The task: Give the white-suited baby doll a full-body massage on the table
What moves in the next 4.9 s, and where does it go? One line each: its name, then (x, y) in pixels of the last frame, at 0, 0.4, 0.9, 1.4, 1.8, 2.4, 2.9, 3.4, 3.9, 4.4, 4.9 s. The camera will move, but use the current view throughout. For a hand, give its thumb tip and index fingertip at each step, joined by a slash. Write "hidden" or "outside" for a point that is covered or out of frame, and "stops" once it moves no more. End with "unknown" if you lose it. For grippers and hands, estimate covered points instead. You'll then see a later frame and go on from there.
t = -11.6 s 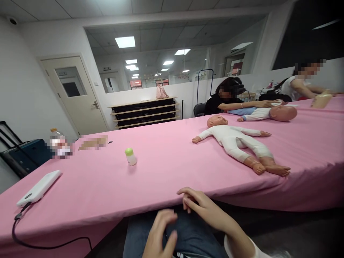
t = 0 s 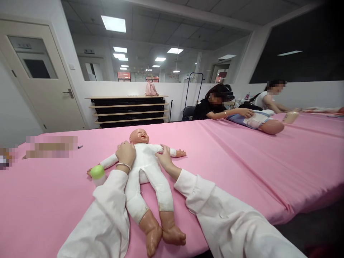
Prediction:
white-suited baby doll: (144, 161) (138, 156) stops
small bottle with green cap: (99, 176) (99, 176) (99, 176) (99, 176) (101, 172) (115, 174) (108, 167) (106, 170) stops
left hand: (133, 144)/(128, 146) (138, 147)/(128, 147) (135, 151)/(132, 145) (110, 169)/(99, 158) (108, 168)/(94, 159) (125, 182)/(136, 174) (113, 168)/(107, 156) (140, 204)/(145, 183) (138, 196)/(141, 179) (140, 199)/(145, 183) (139, 198)/(144, 184)
right hand: (153, 153)/(155, 143) (149, 156)/(148, 148) (152, 157)/(149, 150) (141, 138)/(133, 138) (136, 158)/(128, 161) (138, 158)/(126, 167) (139, 156)/(127, 162) (137, 154)/(116, 166) (137, 153)/(116, 164) (132, 158)/(108, 177) (130, 158)/(104, 179)

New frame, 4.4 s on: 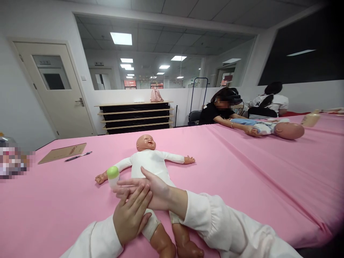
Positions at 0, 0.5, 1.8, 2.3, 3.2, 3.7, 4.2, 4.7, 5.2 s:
left hand: (149, 210)/(154, 193) (149, 209)/(154, 193) (147, 152)/(145, 142) (146, 136)/(140, 133) (143, 138)/(142, 136) (146, 138)/(142, 136) (145, 138)/(142, 136) (141, 139)/(141, 136) (146, 138)/(141, 136)
right hand: (141, 165)/(117, 185) (139, 166)/(114, 188) (160, 136)/(158, 135) (154, 136)/(151, 139) (152, 138)/(151, 137) (150, 138)/(151, 137) (151, 138)/(151, 137) (153, 139)/(152, 137) (149, 138)/(151, 137)

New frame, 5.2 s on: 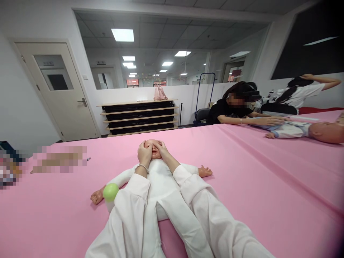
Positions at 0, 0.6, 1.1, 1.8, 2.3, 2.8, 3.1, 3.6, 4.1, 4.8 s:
left hand: (150, 143)/(145, 140) (150, 143)/(146, 140) (151, 144)/(146, 140) (150, 144)/(146, 140) (144, 145)/(142, 141) (156, 153)/(144, 143) (157, 155)/(144, 144) (149, 150)/(145, 144) (153, 154)/(144, 144) (152, 154)/(144, 145)

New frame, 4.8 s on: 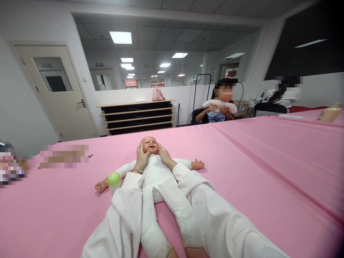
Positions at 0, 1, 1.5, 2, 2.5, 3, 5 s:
left hand: (149, 149)/(143, 141) (152, 151)/(143, 141) (151, 150)/(143, 141) (148, 148)/(142, 142) (147, 147)/(142, 142) (152, 150)/(143, 141) (129, 178)/(132, 168)
right hand: (157, 145)/(156, 141) (152, 150)/(155, 141) (153, 150)/(155, 142) (155, 147)/(154, 142) (155, 148)/(155, 142) (153, 149)/(155, 142) (171, 171)/(167, 166)

